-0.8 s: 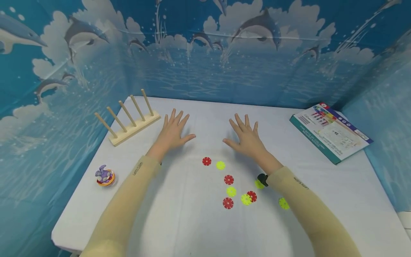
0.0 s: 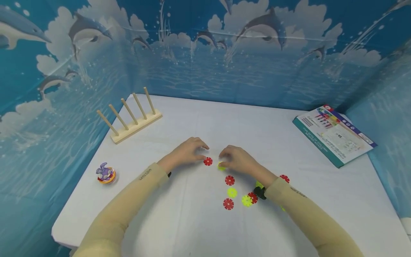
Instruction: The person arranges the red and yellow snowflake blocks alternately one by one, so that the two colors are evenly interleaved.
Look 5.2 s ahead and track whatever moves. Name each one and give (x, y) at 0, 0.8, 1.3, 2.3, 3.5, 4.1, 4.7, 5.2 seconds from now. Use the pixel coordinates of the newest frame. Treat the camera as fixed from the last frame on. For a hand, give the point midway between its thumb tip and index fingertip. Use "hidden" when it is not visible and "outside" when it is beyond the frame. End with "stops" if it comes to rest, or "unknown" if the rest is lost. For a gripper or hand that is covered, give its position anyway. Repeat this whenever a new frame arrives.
red snowflake block: (208, 161) (206, 160) (194, 149) (191, 146) stops
yellow snowflake block: (222, 166) (221, 166) (208, 153) (199, 146) stops
left hand: (213, 154) (213, 161) (201, 149) (198, 146) (203, 145) stops
right hand: (226, 162) (226, 168) (214, 152) (205, 145) (206, 143) (213, 143) (232, 163) (238, 177)

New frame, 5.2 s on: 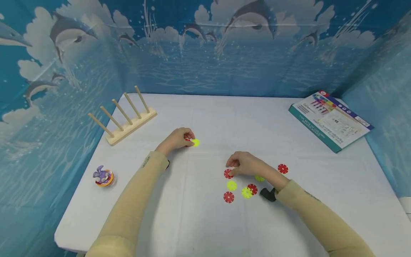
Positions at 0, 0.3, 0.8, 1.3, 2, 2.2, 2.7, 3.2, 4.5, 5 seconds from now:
red snowflake block: (229, 173) (229, 174) (229, 174) (228, 174) (212, 147) (207, 144) stops
left hand: (200, 142) (200, 142) (200, 142) (200, 142) (200, 142) (200, 142) (200, 142) (200, 142) (210, 142) (210, 142)
right hand: (235, 171) (234, 172) (235, 174) (235, 174) (218, 146) (214, 142) stops

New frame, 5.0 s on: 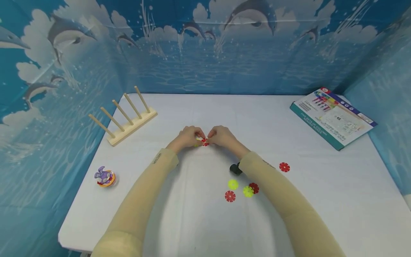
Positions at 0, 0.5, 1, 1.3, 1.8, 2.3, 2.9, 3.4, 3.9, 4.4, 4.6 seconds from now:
yellow snowflake block: (233, 184) (233, 184) (233, 184) (233, 184) (233, 185) (233, 185) (229, 173) (218, 145) (215, 142) stops
right hand: (215, 140) (229, 156) (238, 180) (238, 182) (238, 186) (239, 186) (237, 172) (225, 143) (221, 140) stops

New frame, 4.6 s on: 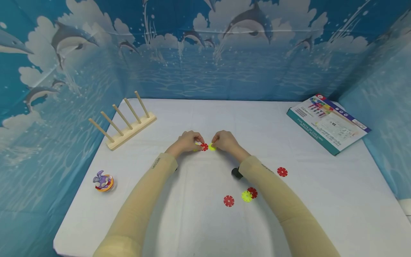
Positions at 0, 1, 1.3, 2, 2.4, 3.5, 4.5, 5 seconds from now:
red snowflake block: (229, 201) (229, 201) (229, 201) (229, 201) (229, 201) (229, 200) (225, 172) (223, 148)
right hand: (219, 145) (220, 145) (220, 144) (227, 157) (232, 186) (234, 201) (232, 171) (229, 147)

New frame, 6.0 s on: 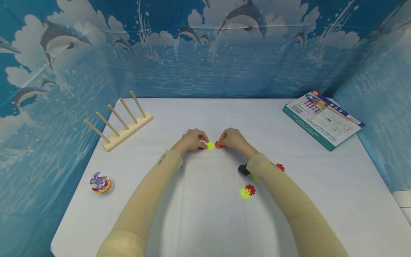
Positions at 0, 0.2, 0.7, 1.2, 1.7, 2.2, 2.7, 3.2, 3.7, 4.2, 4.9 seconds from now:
yellow snowflake block: (245, 193) (245, 193) (245, 193) (245, 193) (245, 193) (245, 193) (245, 193) (245, 193) (239, 177) (229, 147) (228, 145)
left hand: (214, 145) (214, 145) (215, 144) (223, 145) stops
right hand: (227, 144) (227, 144) (226, 145) (227, 145) (229, 145) (244, 172) (249, 194) (250, 195) (245, 176) (236, 146) (235, 144)

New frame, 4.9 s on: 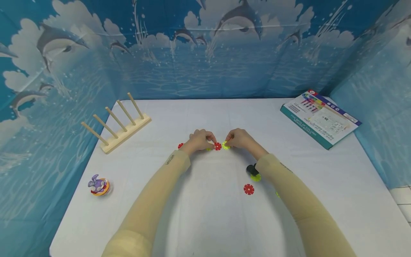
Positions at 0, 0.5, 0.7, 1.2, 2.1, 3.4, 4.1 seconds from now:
left hand: (221, 146) (222, 146) (222, 145) (228, 145) stops
right hand: (233, 144) (233, 145) (233, 145) (233, 143) (236, 144) (253, 190) (252, 191)

